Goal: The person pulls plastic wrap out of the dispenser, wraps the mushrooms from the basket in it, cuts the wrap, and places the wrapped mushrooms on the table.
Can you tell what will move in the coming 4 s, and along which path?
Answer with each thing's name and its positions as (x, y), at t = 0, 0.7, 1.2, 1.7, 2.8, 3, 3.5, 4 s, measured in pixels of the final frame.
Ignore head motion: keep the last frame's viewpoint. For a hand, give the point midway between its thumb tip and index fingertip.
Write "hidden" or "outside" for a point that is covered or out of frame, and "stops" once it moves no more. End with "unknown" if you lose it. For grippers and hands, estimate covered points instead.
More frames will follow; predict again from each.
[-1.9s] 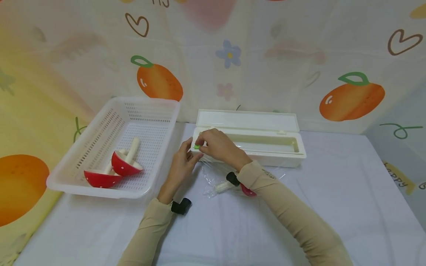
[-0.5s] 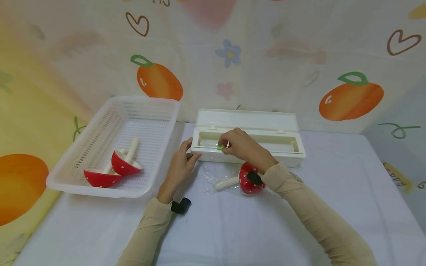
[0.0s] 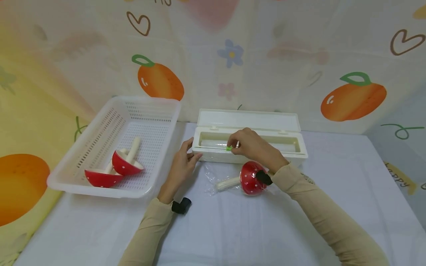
green slide cutter: (229, 149) (229, 149) (228, 148) (233, 149) (243, 150) stops
left hand: (194, 146) (202, 148) (210, 152) (209, 151) (209, 151) (209, 151) (210, 145) (210, 150)
right hand: (226, 149) (225, 150) (225, 150) (230, 151) (241, 151) (242, 151) (236, 151) (238, 152)

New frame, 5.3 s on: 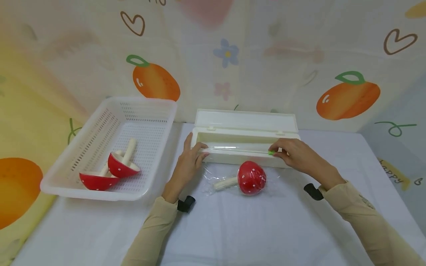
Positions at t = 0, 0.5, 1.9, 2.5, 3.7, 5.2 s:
green slide cutter: (272, 153) (275, 153) (296, 157) (294, 156) (302, 160) (302, 156)
right hand: (269, 155) (272, 156) (293, 158) (290, 158) (298, 161) (291, 155)

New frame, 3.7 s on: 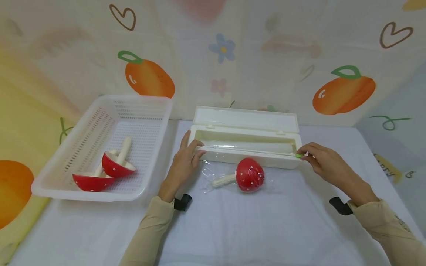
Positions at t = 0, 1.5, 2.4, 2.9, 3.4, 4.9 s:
clear plastic wrap sheet: (236, 174) (239, 171) (238, 173) (240, 176) (245, 182) (244, 183)
left hand: (201, 149) (202, 148) (201, 156) (203, 164) (213, 183) (224, 181)
right hand: (295, 157) (288, 151) (271, 159) (272, 164) (264, 167) (254, 177)

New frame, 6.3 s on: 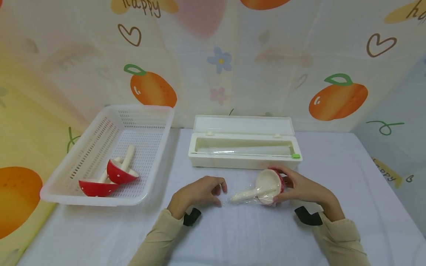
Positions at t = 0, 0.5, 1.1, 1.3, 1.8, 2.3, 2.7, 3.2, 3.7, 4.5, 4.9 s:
red-capped toy mushroom: (264, 188) (296, 189) (321, 172) (327, 169) (334, 171) stops
clear plastic wrap sheet: (258, 192) (290, 194) (315, 174) (321, 172) (330, 172) stops
left hand: (219, 198) (218, 190) (216, 185) (215, 184) (212, 177) (205, 159) (203, 152) (203, 146) (200, 144) stops
right hand: (266, 182) (299, 181) (327, 165) (334, 159) (330, 151) (287, 157) (277, 156) (275, 152) (276, 148) (278, 148) (279, 150)

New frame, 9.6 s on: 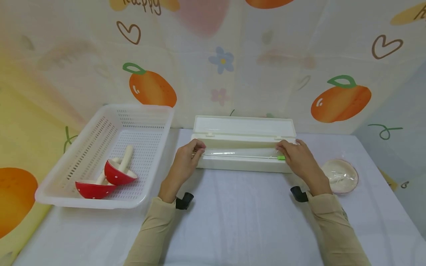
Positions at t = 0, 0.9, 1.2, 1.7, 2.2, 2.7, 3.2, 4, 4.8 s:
green slide cutter: (281, 157) (281, 157) (281, 157) (281, 157) (281, 157) (281, 157) (281, 157) (280, 157) (297, 157)
right hand: (275, 149) (284, 148) (286, 149) (289, 148) (291, 147) (294, 146) (295, 144) (280, 148) (286, 150)

